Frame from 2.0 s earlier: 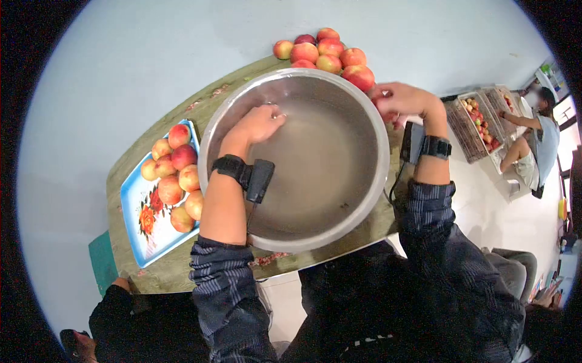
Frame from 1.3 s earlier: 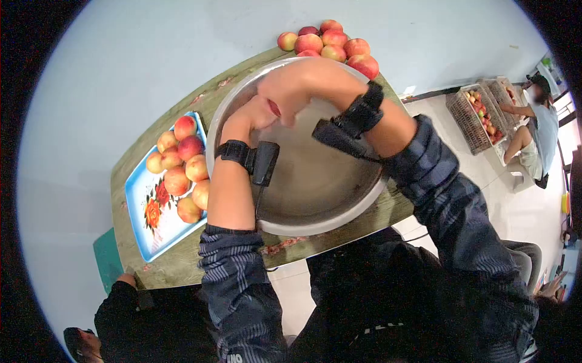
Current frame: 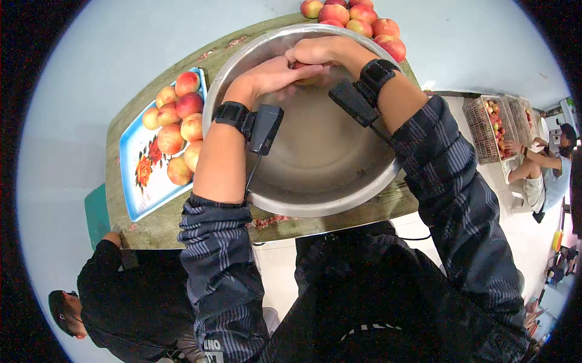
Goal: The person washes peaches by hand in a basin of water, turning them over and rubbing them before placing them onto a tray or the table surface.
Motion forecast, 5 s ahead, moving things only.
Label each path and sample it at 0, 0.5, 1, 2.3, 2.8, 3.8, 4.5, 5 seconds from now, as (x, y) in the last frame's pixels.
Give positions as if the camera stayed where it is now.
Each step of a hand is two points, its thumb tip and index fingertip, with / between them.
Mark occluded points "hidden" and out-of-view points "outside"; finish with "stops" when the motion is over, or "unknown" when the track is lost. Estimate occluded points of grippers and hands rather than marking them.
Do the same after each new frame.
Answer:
red and yellow-green peach: (306, 73) (303, 73) (299, 71) (298, 74) (292, 80) (292, 77) (292, 67) (287, 76)
left hand: (323, 77)/(312, 78) (316, 91)/(300, 67) (319, 85)/(294, 77) (291, 84)/(284, 78) (295, 96)/(293, 88) (287, 91)/(278, 78) (285, 80)/(285, 60) (283, 89)/(275, 76)
right hand: (287, 62)/(294, 75) (300, 86)/(299, 86) (298, 74)/(310, 75) (312, 92)/(314, 85) (307, 84)/(302, 77) (304, 91)/(303, 77) (302, 91)/(307, 82) (300, 90)/(299, 76)

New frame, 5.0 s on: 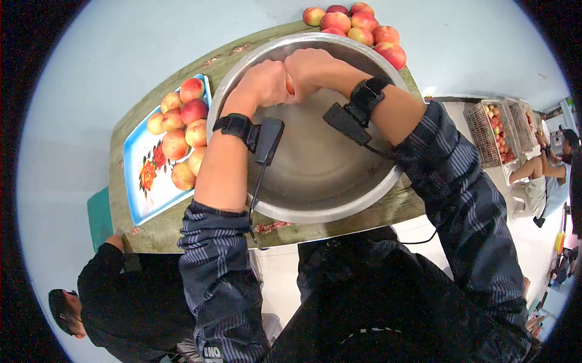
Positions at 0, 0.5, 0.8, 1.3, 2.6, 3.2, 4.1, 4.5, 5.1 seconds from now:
left hand: (286, 97)/(278, 83) (293, 101)/(290, 84) (283, 96)/(277, 80) (292, 101)/(284, 96) (284, 89)/(280, 79) (288, 92)/(277, 82) (281, 90)/(274, 81) (282, 93)/(277, 82) (291, 98)/(282, 87)
right hand: (303, 97)/(301, 84) (314, 104)/(315, 95) (299, 98)/(299, 83) (293, 87)/(293, 79) (306, 102)/(305, 89) (302, 91)/(299, 76) (299, 94)/(299, 79) (303, 97)/(301, 87) (301, 94)/(298, 81)

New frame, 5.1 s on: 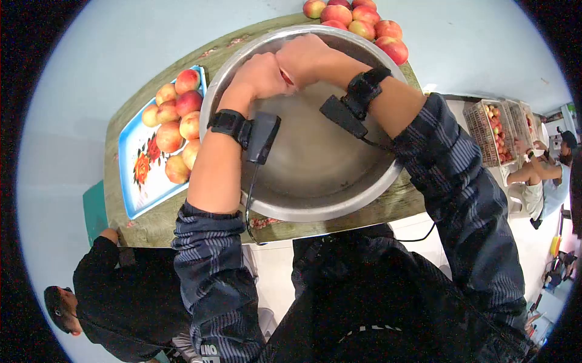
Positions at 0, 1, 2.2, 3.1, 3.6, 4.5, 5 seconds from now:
left hand: (289, 90)/(279, 78) (294, 90)/(283, 78) (293, 90)/(285, 71) (286, 87)/(275, 73) (285, 92)/(276, 74) (290, 88)/(281, 79) (277, 76)/(275, 62)
right hand: (299, 86)/(296, 72) (294, 75)/(291, 68) (304, 89)/(309, 78) (297, 93)/(302, 74) (301, 87)/(304, 71) stops

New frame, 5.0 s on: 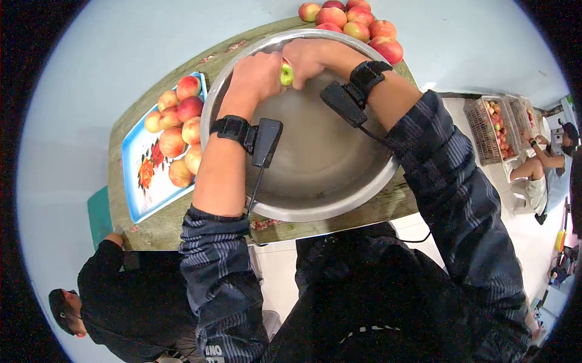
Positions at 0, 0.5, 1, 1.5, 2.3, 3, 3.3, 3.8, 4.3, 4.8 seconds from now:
red and yellow-green peach: (286, 74) (287, 77) (286, 76) (286, 74) (282, 78) (287, 80) (287, 85) (292, 86) (282, 85) (289, 78)
left hand: (275, 80)/(272, 67) (277, 87)/(275, 75) (284, 92)/(277, 79) (284, 92)/(276, 78) (287, 94)/(278, 85) (283, 93)/(276, 79) (290, 101)/(289, 79) (285, 97)/(277, 85) (287, 101)/(286, 84) (281, 87)/(275, 74)
right hand: (301, 87)/(297, 75) (301, 88)/(302, 74) (303, 88)/(301, 76) (299, 95)/(302, 83) (293, 80)/(291, 72) (303, 92)/(304, 80) (303, 91)/(297, 79) (305, 106)/(309, 94) (300, 92)/(297, 81) (298, 98)/(309, 87)

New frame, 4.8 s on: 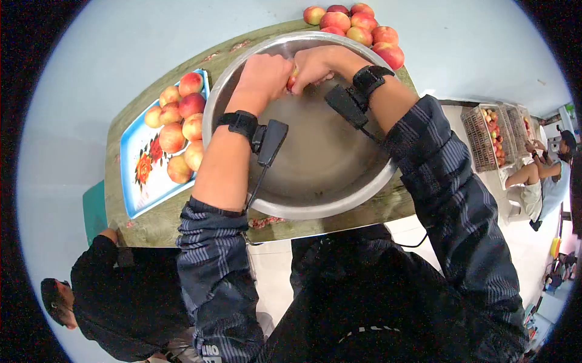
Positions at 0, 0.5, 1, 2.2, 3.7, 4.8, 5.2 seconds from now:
left hand: (284, 87)/(278, 75) (291, 94)/(282, 77) (283, 90)/(277, 77) (280, 95)/(275, 83) (292, 105)/(290, 90) (285, 98)/(281, 85) (281, 94)/(276, 82)
right hand: (301, 99)/(311, 89) (297, 88)/(295, 73) (303, 98)/(303, 87) (300, 93)/(300, 78) (301, 94)/(299, 80) (304, 102)/(308, 90) (303, 94)/(305, 82)

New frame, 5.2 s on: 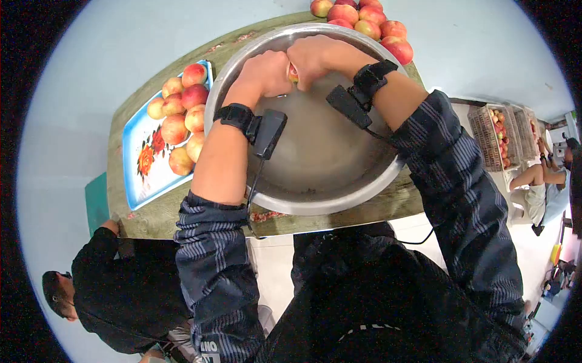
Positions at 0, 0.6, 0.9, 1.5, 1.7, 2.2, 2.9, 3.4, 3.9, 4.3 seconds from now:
left hand: (286, 86)/(281, 73) (287, 80)/(282, 71) (287, 81)/(284, 69) (287, 82)/(282, 75) (286, 83)/(279, 74) (286, 74)/(281, 68) (286, 73)/(282, 66) (284, 78)/(278, 70) stops
right hand: (308, 86)/(311, 74) (308, 93)/(312, 82) (309, 89)/(310, 74) (308, 95)/(311, 86) (307, 90)/(309, 76) (309, 93)/(311, 82) (304, 89)/(311, 79) (306, 87)/(307, 75) (305, 86)/(305, 69) (307, 92)/(308, 75)

